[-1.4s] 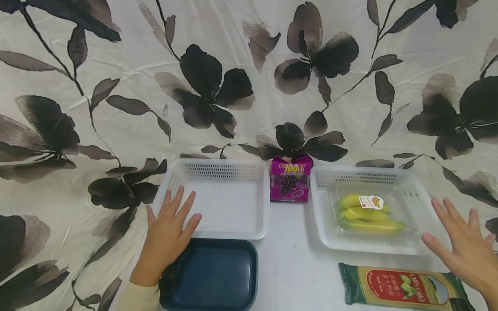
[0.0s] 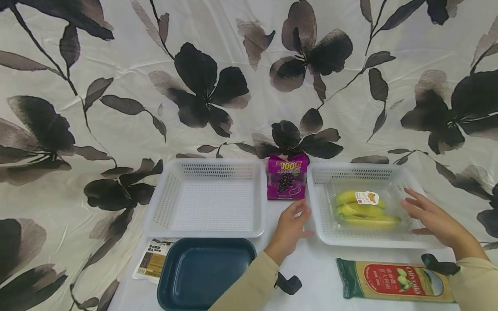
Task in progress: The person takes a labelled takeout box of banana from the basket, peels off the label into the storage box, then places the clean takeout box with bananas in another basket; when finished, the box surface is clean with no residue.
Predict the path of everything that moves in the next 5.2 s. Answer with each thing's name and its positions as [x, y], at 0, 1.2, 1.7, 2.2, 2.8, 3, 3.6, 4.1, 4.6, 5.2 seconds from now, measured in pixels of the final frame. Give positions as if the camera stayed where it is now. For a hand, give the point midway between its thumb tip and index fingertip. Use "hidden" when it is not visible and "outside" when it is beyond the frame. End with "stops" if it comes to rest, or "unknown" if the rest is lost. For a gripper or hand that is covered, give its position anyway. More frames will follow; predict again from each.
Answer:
clear plastic takeout box of bananas: [366, 208] [366, 208] [368, 206] [366, 234] [355, 273] [346, 281] [325, 285] [313, 285] [306, 279] [304, 278]
white banana label sticker: [367, 198] [368, 197] [373, 197] [368, 222] [358, 266] [350, 277] [327, 281] [312, 279] [307, 275] [305, 274]
left hand: [300, 203] [309, 208] [310, 209] [308, 210] [310, 207] stops
right hand: [394, 194] [394, 203] [403, 202] [402, 219] [389, 254] [384, 262] [360, 268] [343, 270] [338, 267] [335, 266]

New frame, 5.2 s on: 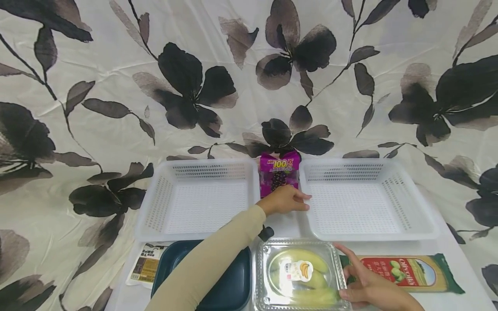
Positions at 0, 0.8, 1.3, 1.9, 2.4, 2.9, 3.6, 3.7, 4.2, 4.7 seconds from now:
left hand: [302, 202] [270, 226] [268, 256] [269, 269] [269, 270] [269, 269] [270, 269] [270, 269] [268, 258] [269, 260]
right hand: [329, 262] [320, 262] [287, 260] [280, 263] [280, 264] [283, 262] stops

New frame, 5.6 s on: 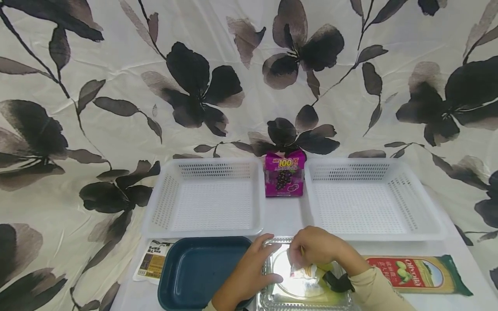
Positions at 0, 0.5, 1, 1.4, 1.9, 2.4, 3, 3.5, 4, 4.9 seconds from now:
white banana label sticker: [303, 271] [303, 271] [304, 271] [304, 270] [305, 270] [305, 270] [305, 259] [296, 263] [270, 262] [216, 263]
left hand: [274, 258] [275, 259] [275, 258] [275, 258] [275, 258] [275, 258] [275, 258] [270, 255] [219, 246] [162, 246]
right hand: [289, 263] [291, 260] [291, 259] [291, 259] [292, 258] [293, 258] [290, 250] [287, 258] [261, 254] [209, 257]

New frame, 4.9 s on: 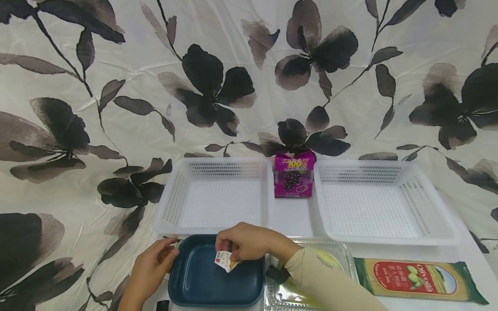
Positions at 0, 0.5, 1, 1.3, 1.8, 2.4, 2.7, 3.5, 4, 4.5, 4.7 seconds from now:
white banana label sticker: [226, 260] [211, 271] [208, 276] [212, 271] [214, 272] [216, 269] stops
right hand: [219, 254] [206, 265] [202, 272] [206, 267] stops

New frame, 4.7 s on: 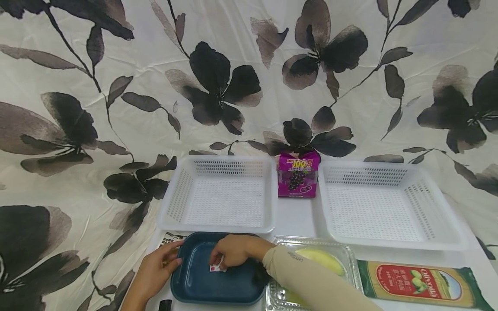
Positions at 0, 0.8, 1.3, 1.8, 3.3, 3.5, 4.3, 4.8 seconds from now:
clear plastic takeout box of bananas: [314, 274] [314, 274] [314, 274] [314, 274] [316, 279] [316, 281] [295, 254] [254, 215]
left hand: [177, 249] [178, 247] [206, 240] [266, 260] [277, 281] [276, 281] [254, 266] [216, 229]
right hand: [210, 265] [218, 265] [280, 250] [331, 256] [337, 289] [341, 289] [325, 266] [279, 222]

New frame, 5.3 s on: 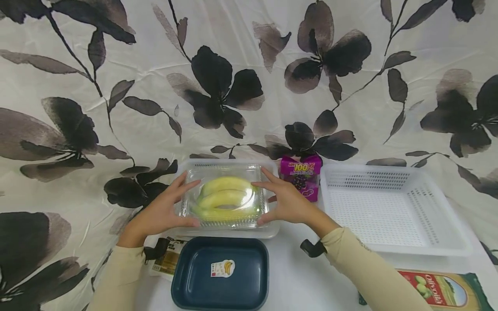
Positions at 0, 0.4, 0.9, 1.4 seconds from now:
right hand: [247, 202] [239, 199] [236, 203] [236, 205]

